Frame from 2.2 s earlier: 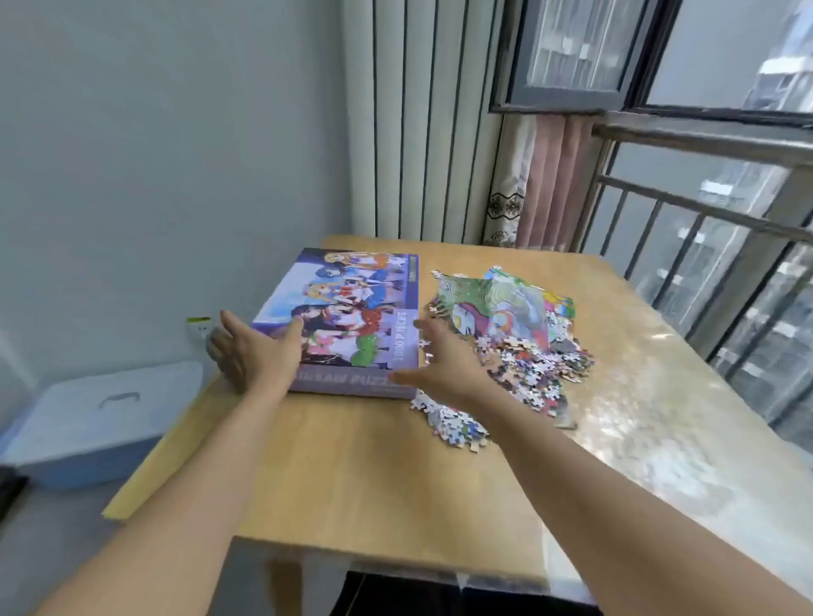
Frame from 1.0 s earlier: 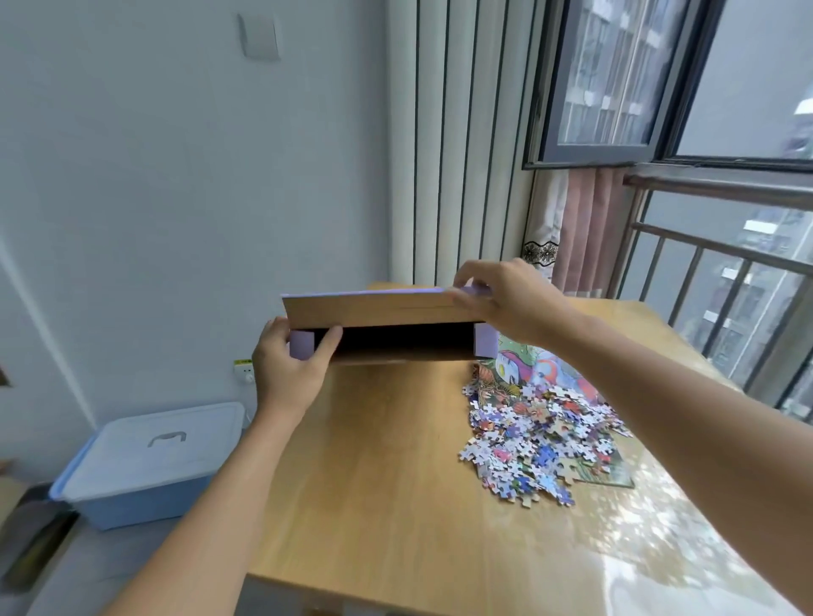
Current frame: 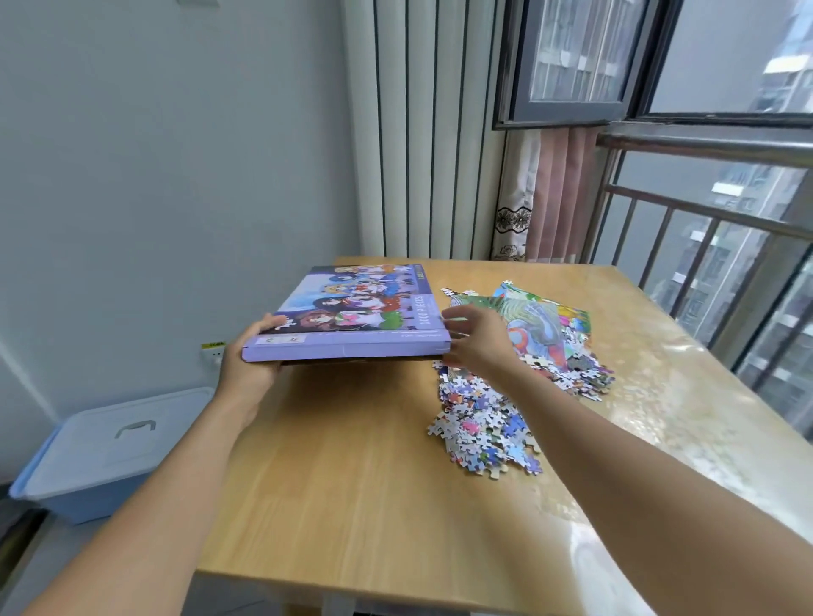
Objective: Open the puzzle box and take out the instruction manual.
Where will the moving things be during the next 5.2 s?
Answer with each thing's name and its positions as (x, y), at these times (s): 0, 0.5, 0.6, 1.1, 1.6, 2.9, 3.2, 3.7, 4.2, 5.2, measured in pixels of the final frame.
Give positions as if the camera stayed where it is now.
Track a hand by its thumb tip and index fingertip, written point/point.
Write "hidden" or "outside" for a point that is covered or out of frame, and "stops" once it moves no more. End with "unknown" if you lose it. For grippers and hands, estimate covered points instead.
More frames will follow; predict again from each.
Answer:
green superhero picture sheet: (518, 333) (518, 333) (516, 322) (559, 281) (547, 231) (414, 254) (403, 244) (453, 320) (477, 463) (467, 454)
colorful dinosaur picture sheet: (556, 311) (556, 311) (556, 311) (556, 311) (556, 311) (548, 239) (580, 199) (505, 316) (475, 369) (469, 365)
left hand: (289, 351)/(287, 325) (308, 343)/(298, 343) (310, 344)/(292, 336) (486, 319)/(453, 283) (470, 275)/(470, 274) (378, 269)/(360, 282) (367, 273)/(371, 279) (431, 314)/(439, 310) (439, 350)/(436, 342) (334, 411)/(337, 356)
right hand: (442, 347)/(443, 322) (520, 316)/(549, 285) (527, 325)/(554, 308) (559, 283)/(554, 279) (590, 211)/(582, 221) (597, 218)/(584, 221) (641, 177)/(621, 177) (550, 276)/(546, 283) (513, 328)/(516, 326) (513, 380)/(502, 378)

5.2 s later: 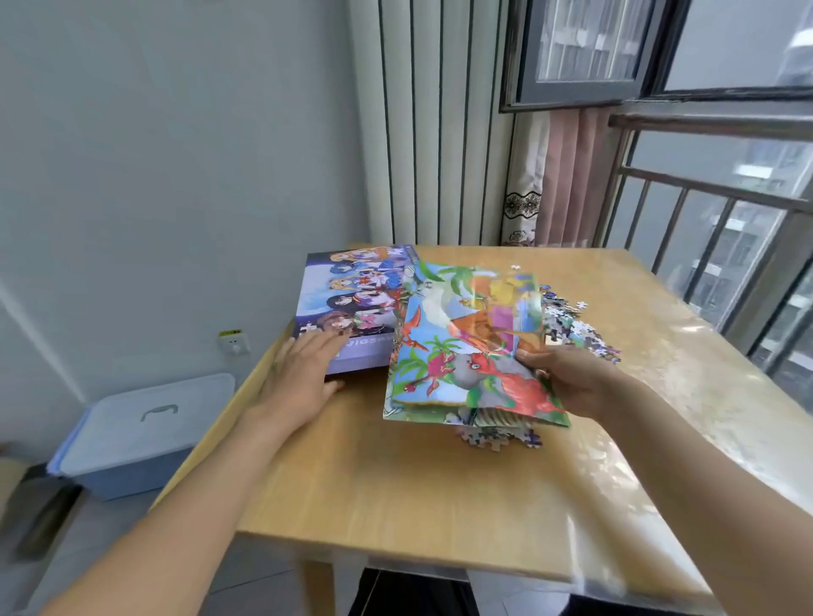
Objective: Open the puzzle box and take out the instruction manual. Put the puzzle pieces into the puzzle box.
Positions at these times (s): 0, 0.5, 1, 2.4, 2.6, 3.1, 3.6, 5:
purple jigsaw puzzle box: (356, 305) (375, 247) (383, 255) (389, 297) (382, 307) (364, 300) (358, 316) (382, 301)
green superhero picture sheet: (457, 414) (445, 395) (406, 394) hidden hidden hidden hidden hidden
colorful dinosaur picture sheet: (470, 343) (449, 344) (430, 329) hidden hidden hidden hidden hidden
left hand: (341, 389)/(344, 336) (331, 249)/(309, 273) (339, 263)/(323, 287) (341, 311)/(353, 317) (332, 349)/(351, 338) (273, 330)/(290, 320) (261, 367)/(280, 358) (356, 324)/(336, 312)
right hand: (514, 358)/(503, 357) (490, 362)/(487, 368) (480, 338)/(477, 339) (446, 348)/(448, 337) (514, 375)/(512, 366) (475, 378)/(495, 325) (426, 368)/(426, 339) (502, 377)/(513, 345)

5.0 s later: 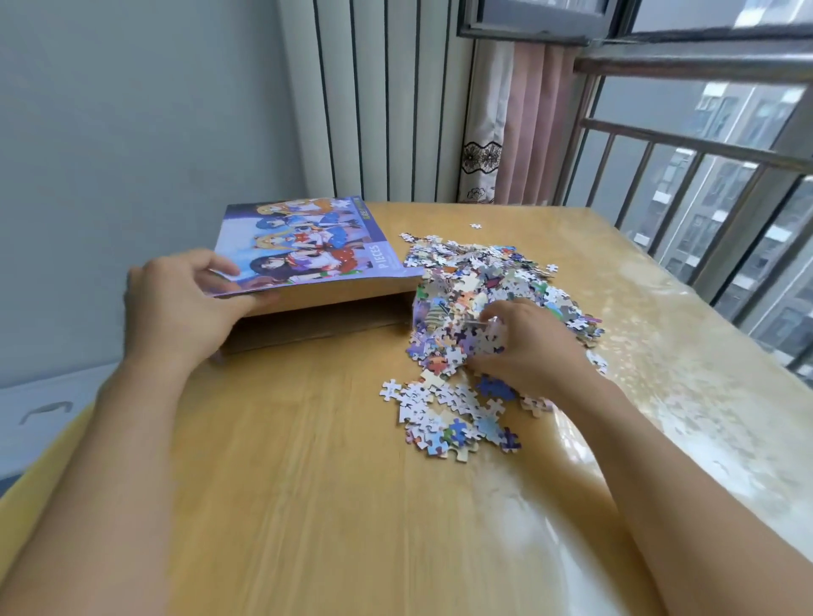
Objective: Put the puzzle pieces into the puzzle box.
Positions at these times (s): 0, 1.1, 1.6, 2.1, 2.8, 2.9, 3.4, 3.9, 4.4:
purple jigsaw puzzle box: (309, 263) (310, 255) (306, 250) (296, 246) (297, 241) (299, 242) (300, 248) (302, 249) (295, 257)
handful of puzzle pieces: (480, 335) (483, 318) (416, 298) (332, 279) (346, 273) (343, 274) (336, 283) (313, 286) (302, 289)
left hand: (271, 296)/(240, 279) (239, 277)/(246, 255) (233, 304)/(249, 237) (222, 297)/(234, 223) (231, 300)/(238, 222) (233, 302)/(240, 225) (233, 300)/(246, 225) (229, 299)/(243, 226) (244, 293)/(226, 261)
right hand: (468, 358)/(481, 317) (477, 335)/(485, 309) (417, 305)/(402, 289) (352, 282)/(342, 281) (349, 279)/(371, 263) (352, 280)/(380, 273) (357, 282)/(354, 277) (319, 300)/(340, 280) (472, 294)/(500, 250)

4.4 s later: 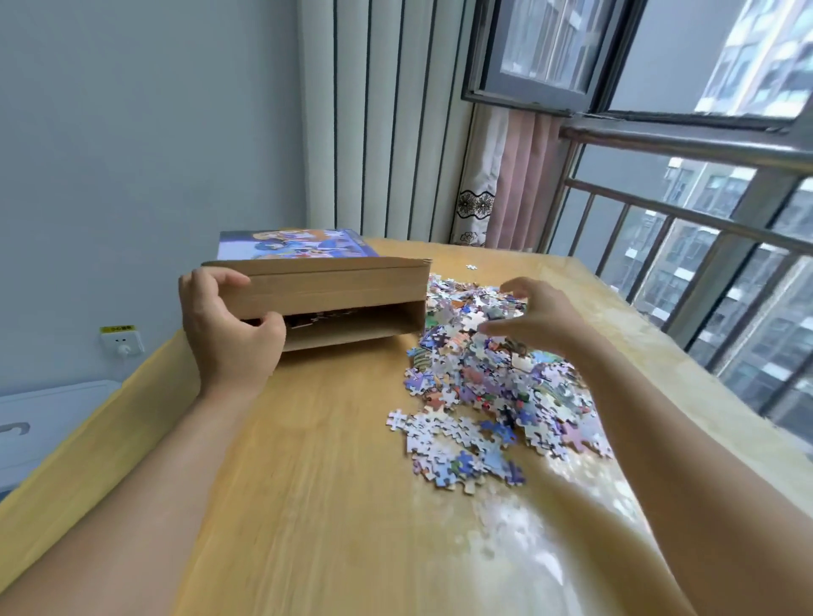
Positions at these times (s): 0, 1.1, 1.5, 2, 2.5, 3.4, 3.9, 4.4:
handful of puzzle pieces: hidden (462, 317) (473, 308) (465, 320) (441, 340) (379, 311) (334, 305) (306, 311)
left hand: (261, 315)/(249, 284) (249, 310)/(236, 298) (252, 304)/(244, 289) (246, 300)/(234, 282) (247, 301)/(236, 283) (241, 289)/(240, 266) (234, 283)/(234, 259) (235, 285)/(237, 258)
right hand: (477, 330)/(502, 291) (460, 334)/(468, 311) (471, 323)/(469, 303) (469, 342)/(442, 317) (447, 352)/(431, 330) (397, 324)/(376, 312) (385, 323)/(375, 319) (354, 323)/(338, 309)

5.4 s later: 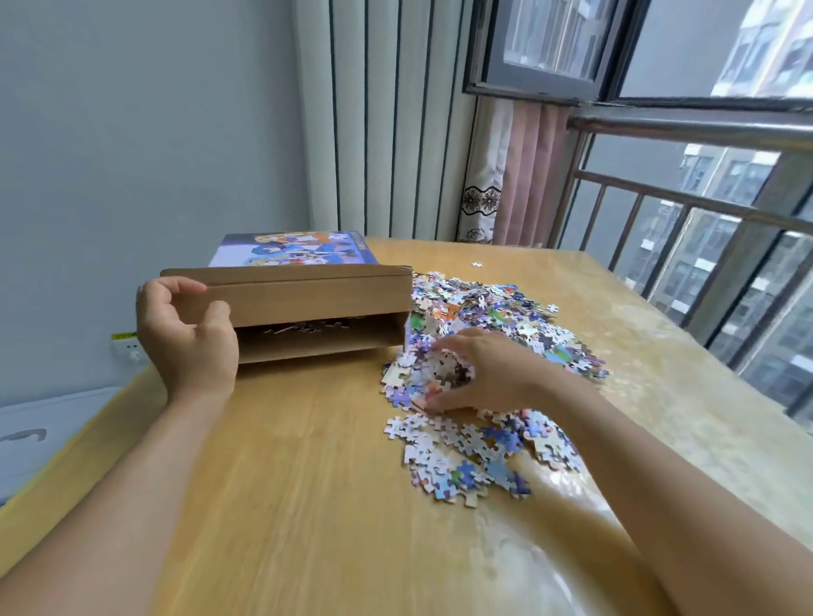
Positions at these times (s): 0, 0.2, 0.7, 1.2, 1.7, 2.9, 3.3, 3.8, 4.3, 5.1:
purple jigsaw puzzle box: (299, 293) (304, 294) (306, 293) (308, 287) (306, 281) (305, 280) (306, 281) (309, 287) (315, 291) (318, 290)
handful of puzzle pieces: (445, 371) (455, 367) (473, 349) (479, 314) (329, 317) (318, 317) (338, 316) stops
handful of puzzle pieces: hidden hidden hidden hidden hidden hidden hidden hidden (431, 359) (453, 343)
left hand: (213, 306)/(200, 294) (224, 305)/(211, 293) (228, 305)/(215, 290) (229, 305)/(221, 274) (227, 300)/(223, 266) (226, 305)/(222, 270) (223, 309)/(223, 268) (230, 313)/(231, 274) (231, 320)/(227, 286) (234, 320)/(230, 284)
right hand: (423, 405)/(429, 343) (440, 384)/(443, 346) (458, 375)/(465, 345) (466, 329)/(467, 302) (358, 319)/(341, 315) (323, 329)/(337, 309) (274, 394)/(276, 392) (391, 417)/(396, 407) (404, 411)/(426, 339) (443, 376)/(441, 341)

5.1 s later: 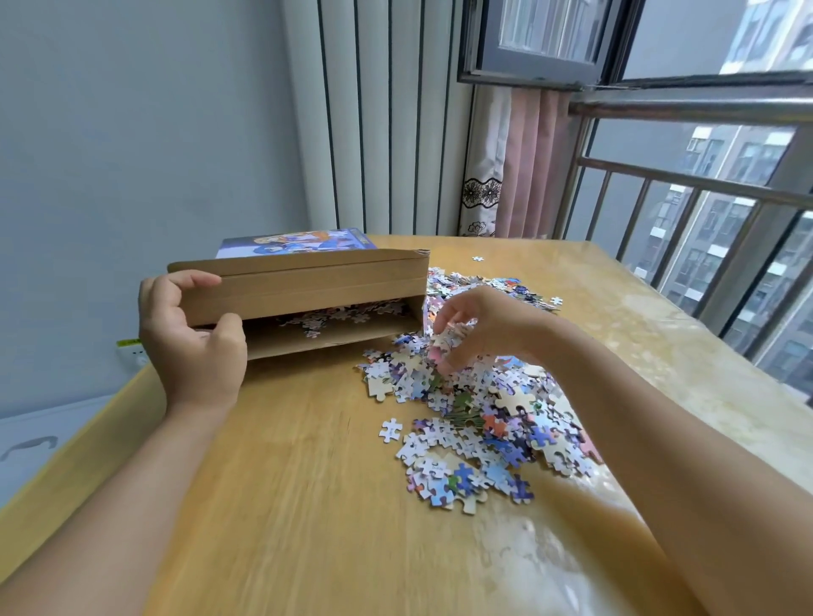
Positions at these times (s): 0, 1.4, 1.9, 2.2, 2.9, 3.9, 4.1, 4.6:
purple jigsaw puzzle box: (306, 290) (302, 281) (299, 279) (311, 270) (288, 164) (275, 276) (277, 272) (296, 269)
handful of puzzle pieces: (448, 340) (345, 317) (374, 305) (341, 292) hidden hidden hidden hidden
left hand: (220, 324)/(214, 287) (231, 315)/(228, 274) (222, 313)/(220, 272) (204, 301)/(200, 253) (200, 157)/(208, 136) (174, 314)/(186, 292) (181, 325)/(187, 307) (214, 322)/(216, 309)
right hand: (438, 375)/(437, 338) (356, 308)/(362, 296) (384, 311)/(376, 298) (390, 312)/(383, 300) (393, 196)/(383, 202) (457, 272)/(451, 272) (434, 245)/(435, 246) (401, 272)/(398, 271)

